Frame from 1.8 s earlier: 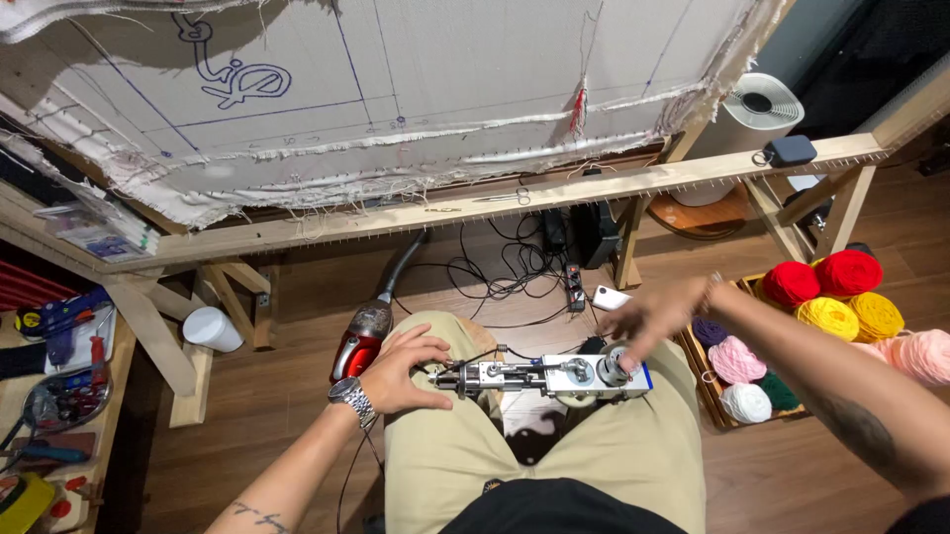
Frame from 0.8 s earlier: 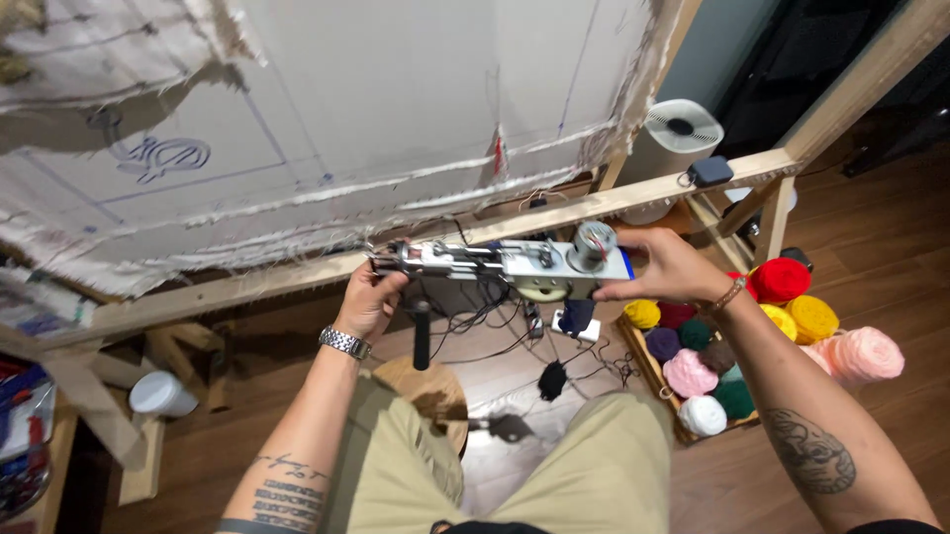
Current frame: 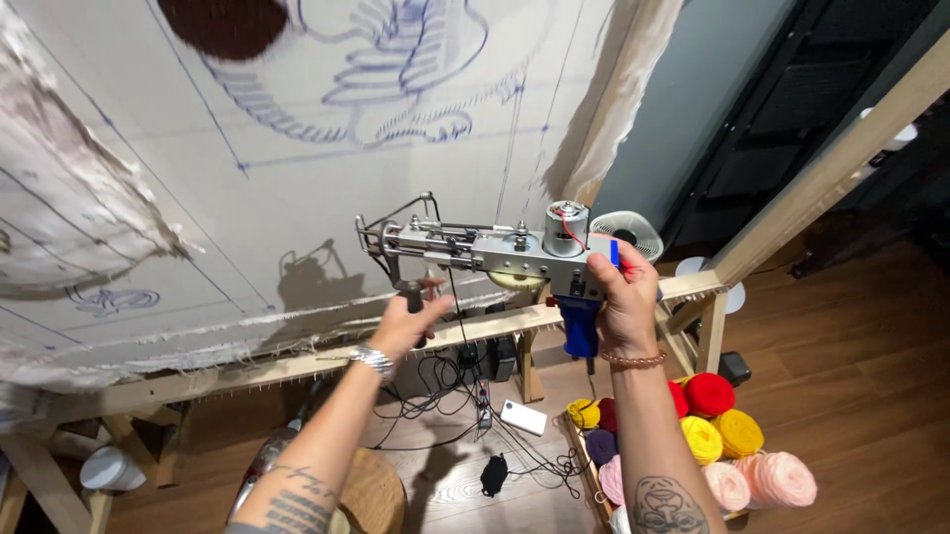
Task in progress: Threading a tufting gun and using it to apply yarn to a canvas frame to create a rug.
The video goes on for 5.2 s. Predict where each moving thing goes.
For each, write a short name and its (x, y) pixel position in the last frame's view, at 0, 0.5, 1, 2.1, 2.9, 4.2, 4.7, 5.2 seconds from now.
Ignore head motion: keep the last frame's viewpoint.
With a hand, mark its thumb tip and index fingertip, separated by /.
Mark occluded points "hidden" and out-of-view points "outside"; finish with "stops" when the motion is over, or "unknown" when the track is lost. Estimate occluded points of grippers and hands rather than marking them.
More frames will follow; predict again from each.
silver and blue tufting gun: (499, 257) (567, 209) (561, 233) (597, 205) (526, 171) (476, 176) (505, 173) (652, 90)
left hand: (455, 300)/(445, 288) (488, 225)/(487, 216) (487, 258)/(485, 258) (509, 272)/(524, 266) (452, 235)/(457, 220) (396, 215)/(413, 205) (426, 207)/(438, 198) (558, 134)/(554, 123)
right hand: (590, 252)/(595, 236) (617, 285)/(622, 267) (618, 276)/(632, 286) (664, 259)/(671, 264) (580, 222)/(590, 230) (531, 241)/(532, 227) (555, 233)/(567, 243) (693, 155)/(688, 160)

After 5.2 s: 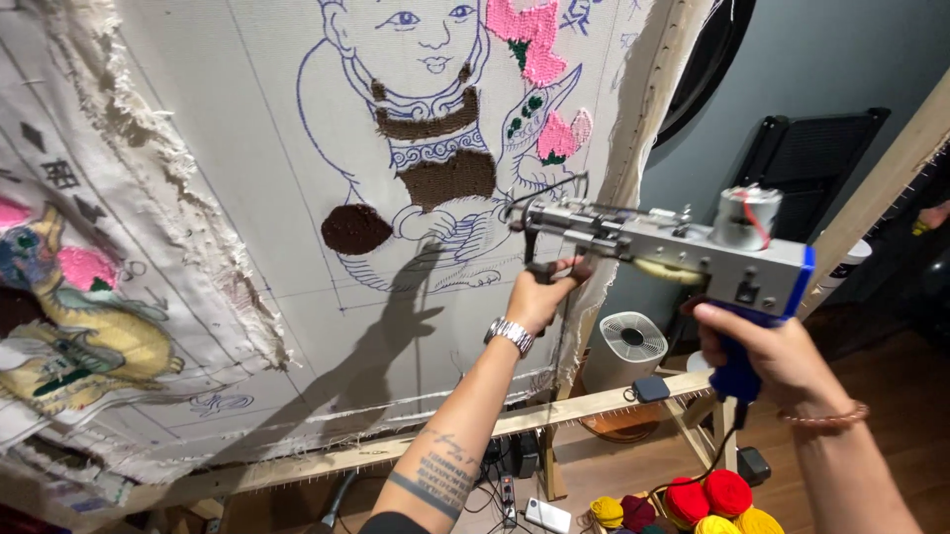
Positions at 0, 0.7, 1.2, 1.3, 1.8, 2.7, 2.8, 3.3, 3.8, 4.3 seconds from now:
silver and blue tufting gun: (662, 251) (695, 158) (689, 155) (688, 153) (684, 144) (647, 135) (642, 134) (640, 124) (624, 122) (625, 129)
left hand: (583, 276)/(579, 263) (615, 183)/(619, 184) (611, 178)/(616, 184) (609, 175)/(613, 183) (608, 176)/(611, 180) (590, 148)/(599, 160) (588, 144)/(599, 158) (592, 146)/(600, 152) (580, 137)/(597, 146) (588, 146)/(592, 147)
right hand: (701, 313)/(697, 313) (710, 230)/(718, 237) (705, 223)/(710, 233) (706, 221)/(708, 229) (701, 212)/(697, 219) (650, 194)/(664, 203) (641, 193)/(653, 202) (639, 182)/(645, 186) (616, 183)/(633, 202) (621, 192)/(631, 196)

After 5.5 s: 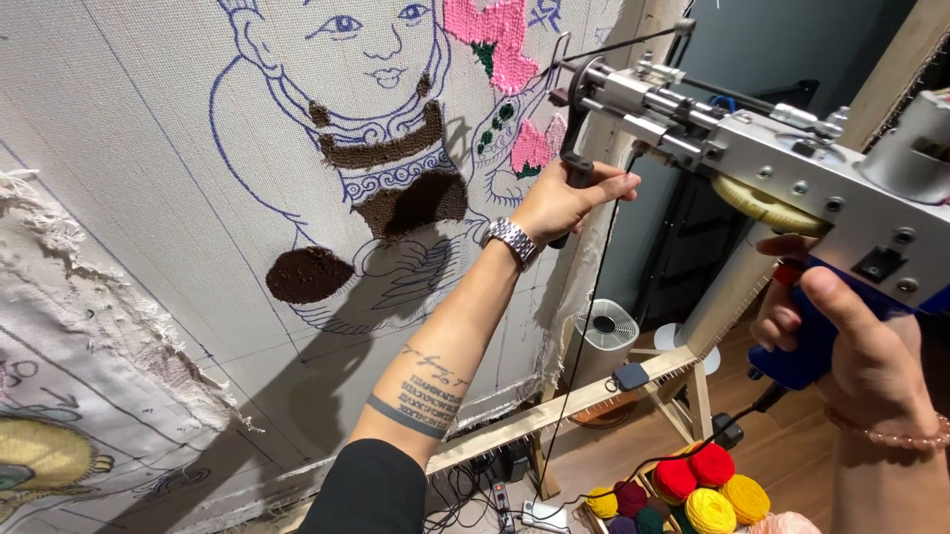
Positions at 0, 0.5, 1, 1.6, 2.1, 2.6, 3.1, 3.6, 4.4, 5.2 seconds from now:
silver and blue tufting gun: (766, 166) (790, 182) (771, 192) (769, 206) (764, 211) (748, 215) (717, 186) (703, 162) (670, 154) (639, 153)
left hand: (636, 178)/(635, 187) (496, 110)/(503, 83) (486, 95)/(488, 99) (512, 121)/(506, 112) (474, 97)/(476, 100) (496, 129)/(504, 121) (603, 233)/(609, 223) (590, 209)/(602, 208) (572, 196)/(588, 203) (564, 180)/(578, 189)
right hand: (812, 275)/(762, 242) (839, 285)/(829, 330) (824, 292)/(788, 293) (828, 305)/(775, 282) (822, 310)/(785, 293) (813, 309)/(773, 281) (768, 270)/(725, 256) (753, 241)/(712, 237) (707, 229)/(689, 237) (658, 231)/(656, 233)

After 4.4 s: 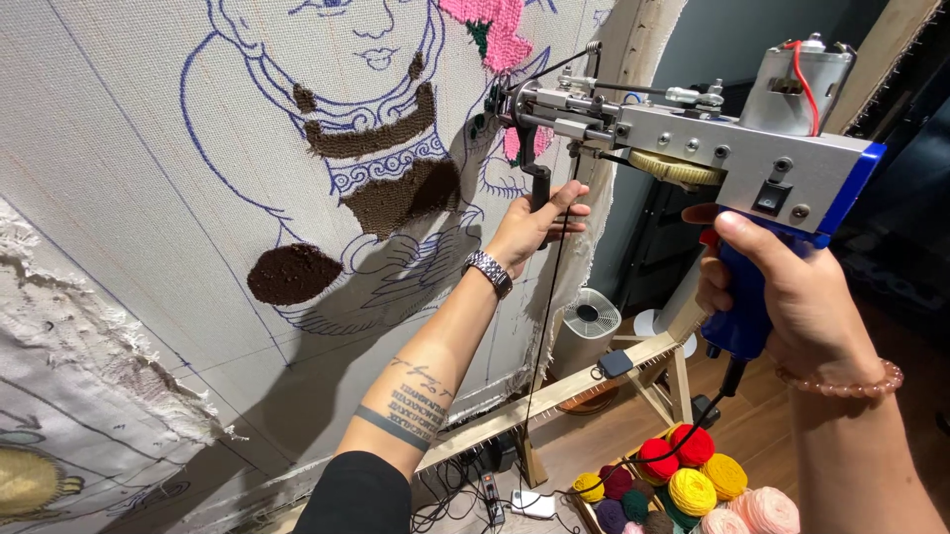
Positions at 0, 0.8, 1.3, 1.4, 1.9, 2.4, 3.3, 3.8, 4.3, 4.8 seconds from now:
silver and blue tufting gun: (677, 142) (643, 141) (696, 164) (699, 161) (680, 152) (700, 164) (681, 144) (644, 135) (640, 127) (630, 122)
left hand: (573, 186)/(586, 193) (562, 170)/(574, 179) (585, 190)/(596, 196) (586, 188)/(597, 194) (577, 183)/(589, 193) (587, 195)/(590, 191) (574, 178)/(584, 182) (570, 158)/(574, 165) (572, 153)/(571, 154) (568, 144)/(568, 144)
right hand: (722, 219)/(700, 227) (671, 221)/(666, 223) (741, 245)/(713, 247) (742, 242)/(714, 244) (720, 234)/(697, 234) (746, 245)/(712, 247) (724, 227)/(703, 234) (674, 216)/(689, 213) (677, 212)/(692, 220) (671, 195)/(673, 142)

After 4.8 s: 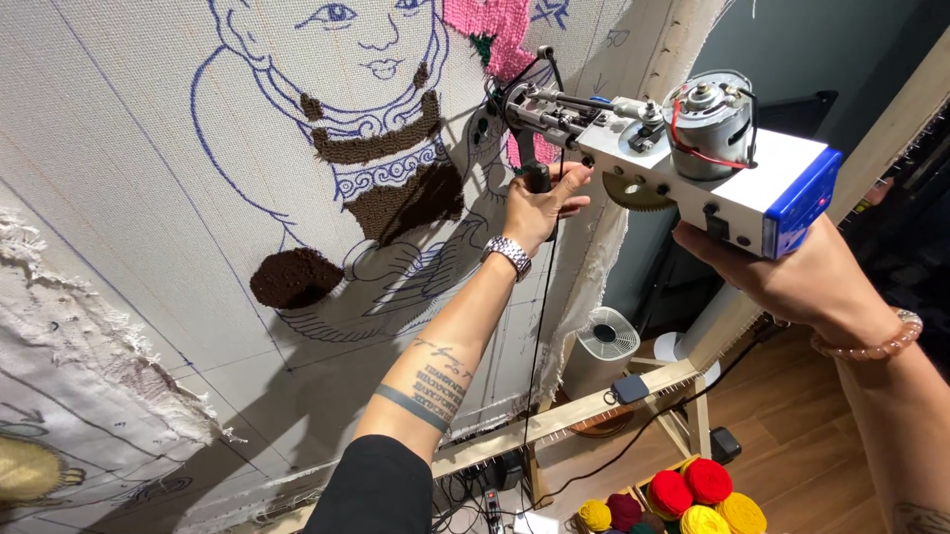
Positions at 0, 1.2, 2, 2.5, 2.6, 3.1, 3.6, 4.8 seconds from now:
silver and blue tufting gun: (647, 151) (715, 162) (809, 198) (644, 243) (571, 253) (415, 285) (406, 280) (401, 306)
left hand: (583, 169)/(583, 168) (594, 206)/(602, 198) (626, 215)/(636, 215) (514, 280)/(538, 269) (467, 308)/(490, 279) (351, 324)/(366, 325) (348, 316)/(364, 313) (345, 330)/(354, 336)
right hand: (684, 237)/(691, 178) (760, 253)/(784, 266) (849, 304)/(827, 324) (736, 316)/(697, 293) (699, 304)/(642, 285) (496, 127)/(520, 105) (533, 128)/(531, 126) (509, 131)/(510, 129)

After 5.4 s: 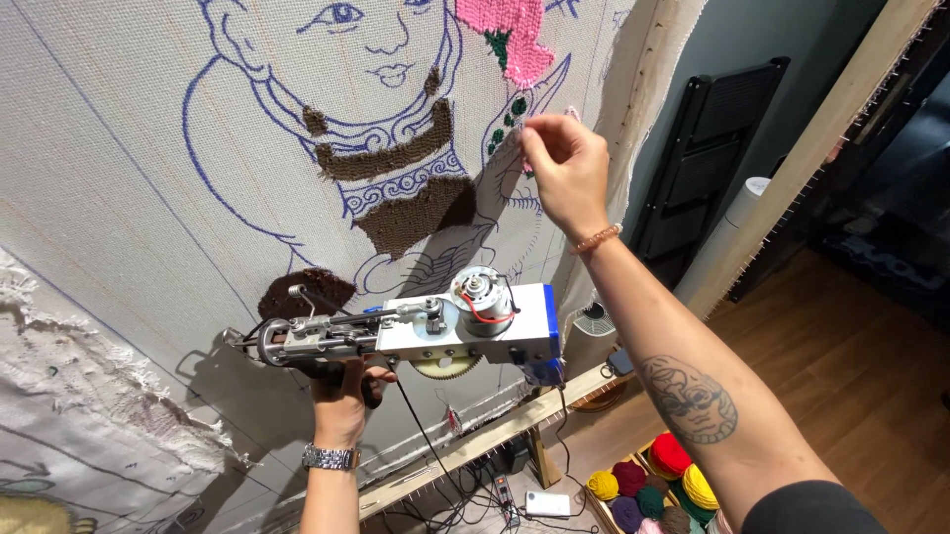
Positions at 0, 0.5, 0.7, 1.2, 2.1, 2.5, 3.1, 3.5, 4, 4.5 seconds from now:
silver and blue tufting gun: (416, 332) (412, 346) (407, 346) (397, 345) (479, 324) (545, 339) (591, 362) (617, 378) (633, 376) (631, 367)
left hand: (362, 362)/(380, 373) (356, 366)/(374, 382) (356, 362)/(368, 384) (346, 368)/(363, 379) (415, 370)/(422, 367) (489, 400)/(480, 385) (539, 424)/(510, 399) (568, 439)/(551, 426) (597, 450)/(577, 439) (576, 444)/(565, 429)
right hand: (524, 134)/(523, 130) (528, 117)/(526, 125) (538, 123)/(539, 129) (536, 124)/(525, 119) (536, 362)/(541, 337) (609, 382)/(617, 386) (664, 403)/(670, 401) (694, 411)/(697, 408) (704, 402)/(704, 402) (709, 399)/(705, 394)

